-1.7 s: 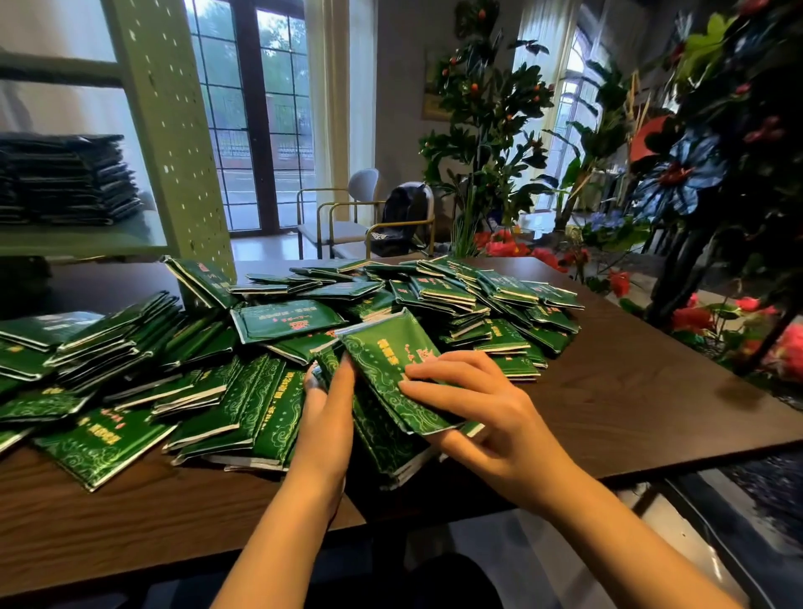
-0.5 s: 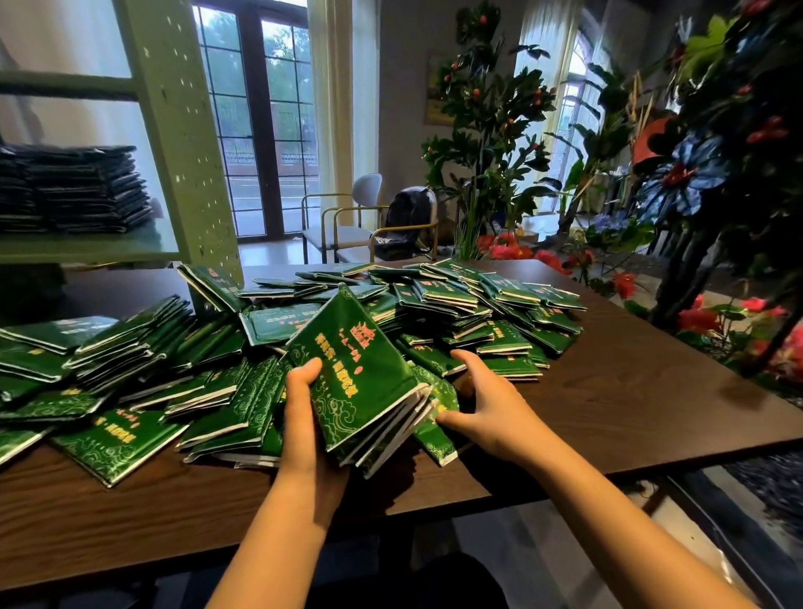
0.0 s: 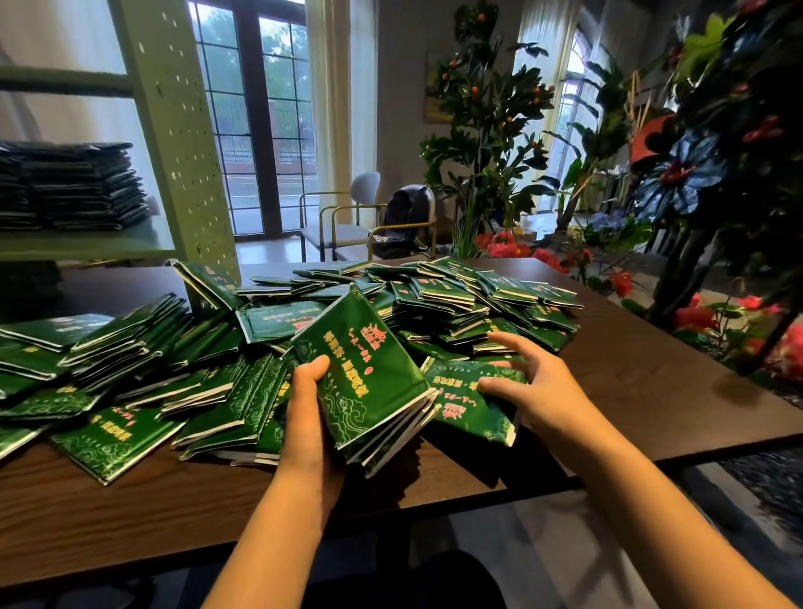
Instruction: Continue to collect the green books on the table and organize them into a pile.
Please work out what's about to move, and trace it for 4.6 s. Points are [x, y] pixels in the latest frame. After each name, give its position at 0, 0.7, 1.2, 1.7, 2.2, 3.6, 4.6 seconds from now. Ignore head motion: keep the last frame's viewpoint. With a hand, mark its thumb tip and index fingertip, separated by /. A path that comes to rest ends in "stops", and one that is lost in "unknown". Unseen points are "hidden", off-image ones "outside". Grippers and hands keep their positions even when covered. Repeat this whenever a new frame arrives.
stack of green booklets: [364, 379] [393, 391] [395, 394] [399, 397] [382, 381] [338, 319] [392, 360]
green booklet: [360, 367] [396, 381] [399, 371] hidden hidden hidden hidden
green booklet: [472, 398] [497, 330] [458, 397] [405, 406] [384, 378] [340, 313] hidden
green booklet: hidden hidden hidden hidden hidden [424, 276] [410, 369]
left hand: [330, 355]/[368, 357] [374, 357]/[351, 359] [409, 361]/[370, 315] [394, 326]/[357, 320] [389, 373]/[382, 351] [338, 310]/[330, 317] [425, 360]/[332, 289]
right hand: [470, 381]/[476, 332] [518, 314]/[516, 297] [444, 337]/[432, 270] [381, 337]/[372, 282] [431, 263]/[405, 249] [456, 282]/[464, 248] [421, 394]/[418, 320]

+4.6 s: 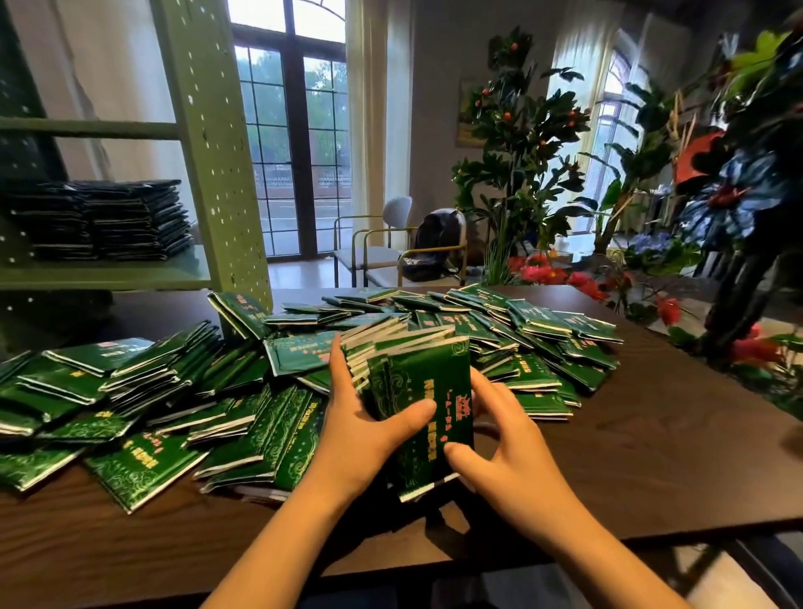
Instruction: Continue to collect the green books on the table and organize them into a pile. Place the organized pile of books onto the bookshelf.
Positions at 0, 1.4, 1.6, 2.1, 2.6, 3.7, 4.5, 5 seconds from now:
stack of green booklets: [412, 402] [405, 425] [398, 433] [404, 436] [417, 433] [312, 340] [98, 241] [147, 216]
green booklet: [430, 412] [408, 468] [401, 477] [407, 480] [420, 480] [316, 347] [101, 231] [156, 197]
left hand: [446, 405]/[354, 323] [413, 458]/[386, 375] [410, 485]/[379, 397] [421, 483]/[352, 360] [430, 477]/[376, 368] [301, 328]/[321, 307] [101, 199]/[132, 218] [106, 171]/[152, 220]
right hand: [441, 440]/[440, 361] [454, 355]/[402, 355] [440, 356]/[404, 355] [435, 326]/[402, 344] [420, 330]/[400, 350] [334, 260]/[294, 293] [89, 236]/[102, 247] [123, 203]/[145, 225]

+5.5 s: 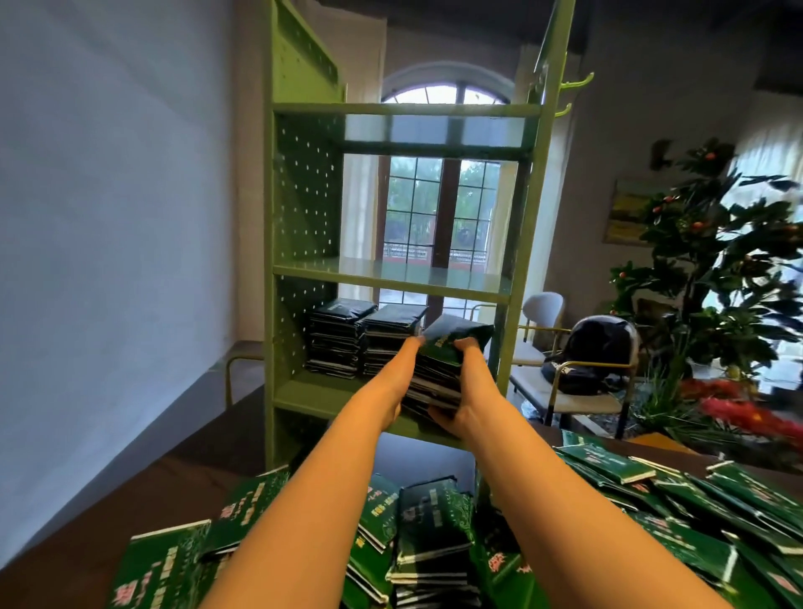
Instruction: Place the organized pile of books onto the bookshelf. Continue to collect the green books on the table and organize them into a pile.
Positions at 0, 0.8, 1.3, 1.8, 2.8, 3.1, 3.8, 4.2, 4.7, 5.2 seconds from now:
stack of green booklets: [445, 364] [445, 354] [447, 355] [447, 347] [456, 369] stops
stack of green booklets: [646, 606] [646, 606] [646, 606] [646, 606] [646, 606] [646, 606] [646, 606] [643, 591] outside outside
green booklet: hidden hidden hidden hidden hidden hidden [722, 572] [722, 572] [715, 564] [723, 594]
left hand: [433, 328]/[437, 351] [413, 333]/[429, 354] [417, 344]/[448, 362] [411, 336]/[427, 366] [471, 420]/[487, 435] [561, 473]/[579, 489] [665, 549]/[624, 508] [613, 567]/[583, 517] [666, 595]/[613, 574] [626, 592]/[635, 572]
right hand: [447, 342]/[429, 358] [473, 332]/[452, 346] [484, 334]/[453, 351] [475, 331]/[461, 353] [539, 432]/[508, 431] [665, 536]/[631, 547] [769, 595]/[745, 571] [679, 583]/[670, 519] [752, 590]/[716, 556] outside/[729, 569]

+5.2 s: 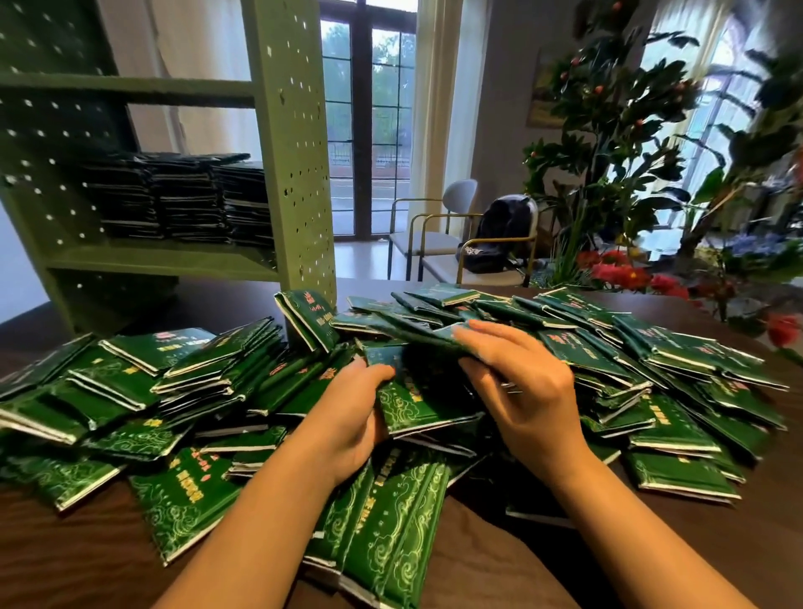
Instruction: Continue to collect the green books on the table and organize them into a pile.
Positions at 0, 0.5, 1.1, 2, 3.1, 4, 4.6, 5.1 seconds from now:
stack of green booklets: [417, 396] [404, 383] [398, 379] [399, 381] [415, 388] [392, 374] [391, 377] [402, 381]
green booklet: [424, 335] [401, 370] [398, 374] hidden hidden hidden hidden hidden
green booklet: hidden [466, 335] [462, 337] [396, 370] [415, 382] hidden hidden hidden
green booklet: hidden hidden hidden [486, 352] [457, 321] [392, 367] [393, 370] [404, 377]
green booklet: hidden hidden hidden hidden hidden [469, 380] [467, 379] [481, 335]
left hand: [396, 372]/[413, 359] [400, 357]/[406, 340] [387, 364]/[393, 366] [420, 343]/[382, 354] [401, 370]/[408, 371] [381, 355]/[397, 355] [383, 359]/[392, 359] [390, 361]/[385, 350]
right hand: [466, 349]/[455, 326] [441, 366]/[422, 342] [482, 350]/[474, 342] [423, 384]/[394, 360] [489, 336]/[479, 322] [474, 376]/[491, 331] [461, 385]/[495, 295] [492, 338]/[501, 298]

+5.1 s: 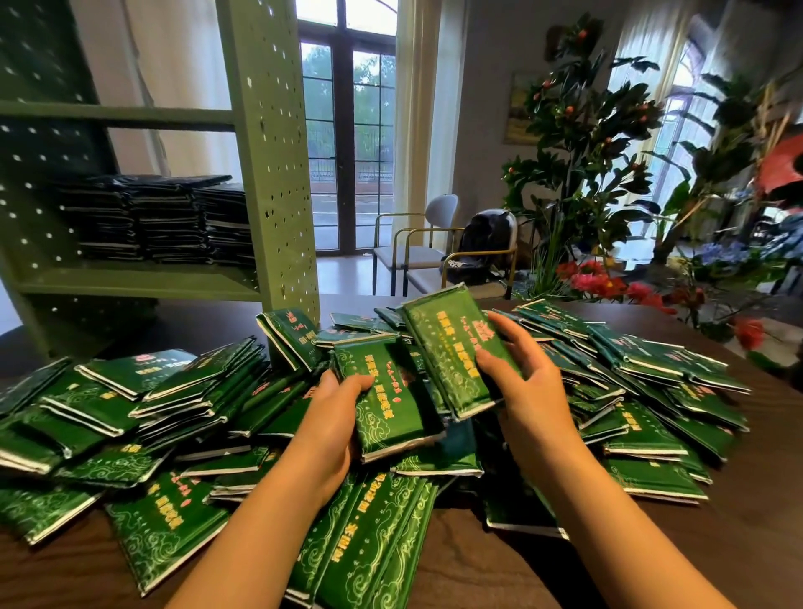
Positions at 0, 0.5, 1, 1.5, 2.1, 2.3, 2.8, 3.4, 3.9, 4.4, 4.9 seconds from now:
stack of green booklets: [386, 397] [382, 392] [342, 373] [361, 385] [379, 399] [380, 398] [369, 389] [372, 391] [375, 394] [380, 398] [367, 402]
green booklet: [459, 349] [382, 380] [340, 361] [360, 379] hidden hidden hidden hidden hidden hidden hidden
green booklet: hidden hidden [443, 425] [451, 404] [399, 382] [383, 392] [369, 386] [372, 388] [375, 390] [380, 395] hidden
pair of green booklets: hidden hidden hidden hidden hidden hidden [475, 390] [482, 378] [489, 351] [481, 392] [435, 407]
left hand: [372, 377]/[367, 367] [391, 360]/[372, 343] [335, 343]/[346, 349] [355, 362]/[379, 367] [362, 336]/[382, 356] [376, 334]/[360, 356] [369, 358]/[368, 362] [370, 359]/[368, 367] [372, 362]/[370, 368] [390, 365]/[357, 363] [358, 335]/[310, 346]
right hand: [470, 352]/[478, 313] [408, 386]/[408, 342] [459, 377]/[467, 356] [462, 378]/[458, 317] [416, 397]/[412, 339] [406, 410]/[396, 347] [465, 394]/[468, 360] [499, 384]/[496, 378] [525, 328]/[520, 300] [473, 350]/[456, 358] [429, 381]/[428, 367]

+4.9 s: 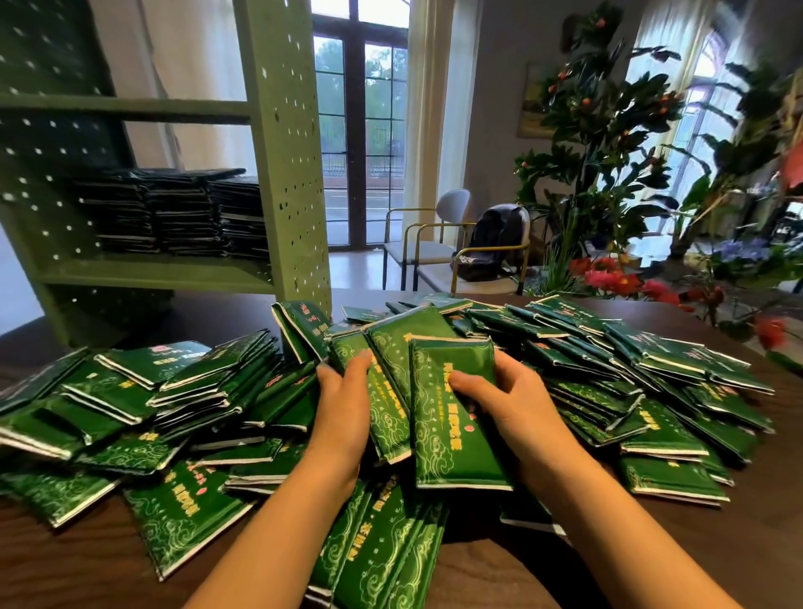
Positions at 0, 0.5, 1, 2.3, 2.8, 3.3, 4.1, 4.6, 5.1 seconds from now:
stack of green booklets: [380, 396] [391, 397] [428, 408] [383, 380] [389, 386] [391, 389] [368, 366] [378, 369] [385, 375]
pair of green booklets: [449, 402] [440, 413] [441, 412] [386, 376] [393, 381] hidden hidden hidden hidden
green booklet: hidden hidden hidden [469, 393] [466, 330] [403, 379] [370, 359] [380, 363] [388, 368]
green booklet: hidden hidden hidden [460, 442] [460, 442] [453, 433] [445, 424] [474, 394] [501, 315]
left hand: [371, 328]/[323, 339] [390, 341]/[321, 338] [394, 335]/[358, 327] [384, 335]/[346, 335] [394, 342]/[335, 327] [386, 328]/[331, 326] [356, 332]/[361, 344] [361, 334]/[356, 342] [375, 344]/[359, 341]
right hand: [443, 376]/[442, 362] [435, 378]/[434, 360] [433, 366]/[451, 313] [463, 404]/[463, 383] [507, 330]/[506, 310] [428, 387]/[426, 333] [435, 431]/[451, 377] [481, 385]/[483, 383] [508, 350]/[529, 303]

